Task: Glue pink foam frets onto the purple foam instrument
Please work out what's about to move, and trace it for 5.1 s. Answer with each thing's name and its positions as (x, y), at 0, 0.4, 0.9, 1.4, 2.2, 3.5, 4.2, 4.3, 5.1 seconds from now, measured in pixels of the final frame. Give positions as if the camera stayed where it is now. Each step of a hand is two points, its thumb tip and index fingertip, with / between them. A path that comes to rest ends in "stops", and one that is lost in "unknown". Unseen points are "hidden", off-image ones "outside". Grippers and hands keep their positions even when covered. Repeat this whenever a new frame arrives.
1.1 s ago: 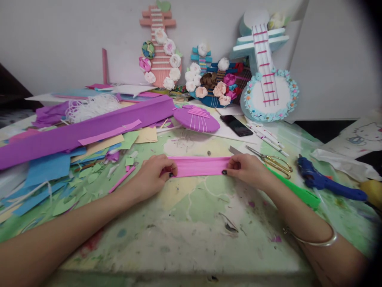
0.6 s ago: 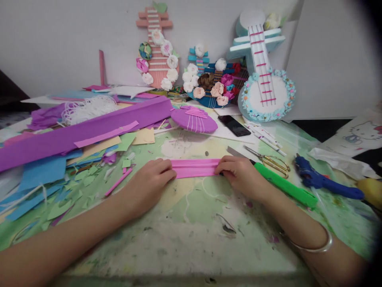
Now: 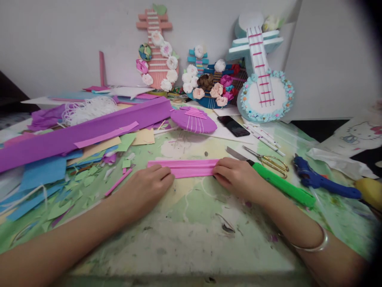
left hand: (167, 183)/(169, 184) (171, 176)/(169, 178) (169, 172)/(160, 178) (167, 171)/(150, 176) (163, 170)/(157, 175) (167, 171)/(165, 176) (160, 171)/(162, 171) (161, 171)/(164, 172) (165, 171)/(164, 176)

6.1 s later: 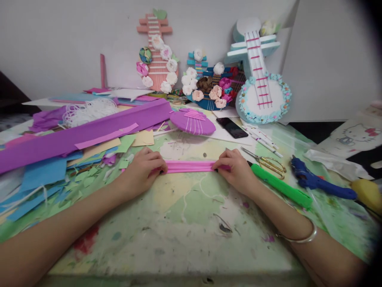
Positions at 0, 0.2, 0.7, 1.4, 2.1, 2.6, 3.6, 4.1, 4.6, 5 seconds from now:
left hand: (161, 167)/(164, 174) (162, 171)/(166, 176) (165, 169)/(164, 172) (160, 169)/(148, 173) (158, 167)/(163, 173) (165, 172)/(165, 174) (162, 166)/(160, 168) (164, 170)/(167, 174) (164, 167)/(166, 172) (162, 166)/(161, 169)
right hand: (220, 168)/(213, 170) (218, 170)/(212, 171) (216, 168)/(214, 170) (215, 169)/(223, 174) (220, 168)/(213, 172) stops

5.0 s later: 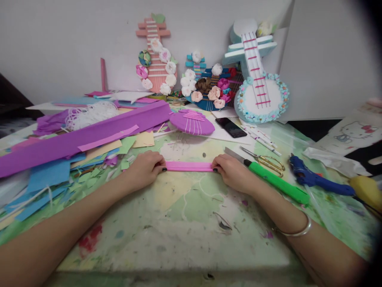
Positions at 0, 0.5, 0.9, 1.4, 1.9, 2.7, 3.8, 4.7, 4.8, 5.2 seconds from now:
folded pink paper strip: (189, 167) (189, 166) (189, 166) (189, 166) (190, 165) (189, 165) (194, 166) (236, 183) (226, 188) (199, 189)
left hand: (162, 166)/(162, 169) (162, 166)/(153, 168) (163, 165)/(165, 170) (167, 169)/(168, 171) (166, 164)/(162, 168) (161, 162)/(157, 164) (164, 164)/(165, 171) (215, 158)/(214, 158) (209, 161)/(208, 162) (191, 164)/(190, 167)
right hand: (218, 167)/(213, 171) (217, 168)/(220, 170) (219, 169)/(211, 172) (216, 169)/(211, 172) (216, 165)/(215, 168) (217, 165)/(220, 167) (218, 167)/(219, 170) (266, 210)/(261, 216) (249, 220)/(242, 224) (209, 229)/(201, 238)

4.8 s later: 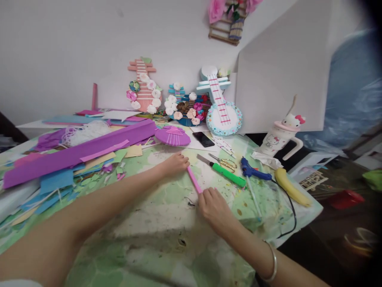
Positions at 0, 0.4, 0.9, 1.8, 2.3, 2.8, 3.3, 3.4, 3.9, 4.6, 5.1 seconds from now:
folded pink paper strip: (195, 181) (176, 184) (175, 184) (175, 187) (175, 188) (175, 194) (176, 186) (176, 186) (176, 187) (177, 177) (179, 172)
left hand: (185, 165)/(184, 166) (172, 167)/(171, 170) (177, 176)/(177, 169) (177, 163)/(172, 164) (181, 161)/(178, 157) (184, 164)/(181, 161) (179, 168)/(177, 165) (175, 171)/(175, 168) (175, 170)/(176, 167) (172, 153)/(169, 155) (156, 169)/(151, 167)
right hand: (206, 197)/(202, 201) (181, 206)/(175, 212) (178, 207)/(173, 214) (176, 213)/(172, 221) (179, 215)/(173, 219) (179, 216)/(174, 219) (179, 216)/(175, 217) (178, 216)/(176, 217) (177, 216)/(176, 217) (189, 204)/(184, 205) (208, 176)/(207, 179)

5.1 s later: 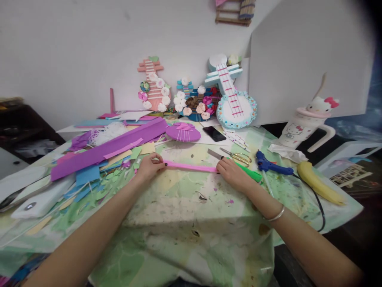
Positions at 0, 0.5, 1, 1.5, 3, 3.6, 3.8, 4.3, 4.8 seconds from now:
left hand: (167, 164)/(163, 163) (164, 171)/(165, 174) (163, 172)/(166, 176) (164, 173)/(165, 178) (163, 176)/(167, 177) (163, 174)/(164, 176) (164, 174)/(162, 177) (164, 173)/(162, 173) (166, 174)/(168, 180)

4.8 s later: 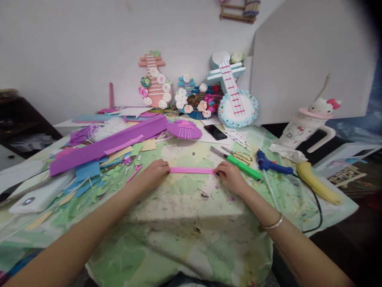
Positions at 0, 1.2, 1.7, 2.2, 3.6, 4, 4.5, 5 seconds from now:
folded pink paper strip: (192, 171) (191, 171) (219, 163) (215, 182) (210, 184) stops
left hand: (168, 171)/(170, 176) (162, 167)/(165, 171) (187, 154)/(188, 154) (198, 159)/(196, 161) (207, 158)/(204, 155) (201, 156)/(199, 156) (209, 171)/(203, 163) (211, 187)/(204, 157)
right hand: (221, 172)/(213, 174) (221, 170)/(220, 172) (249, 170)/(247, 172) (231, 207)/(230, 212) (226, 215)/(222, 217) stops

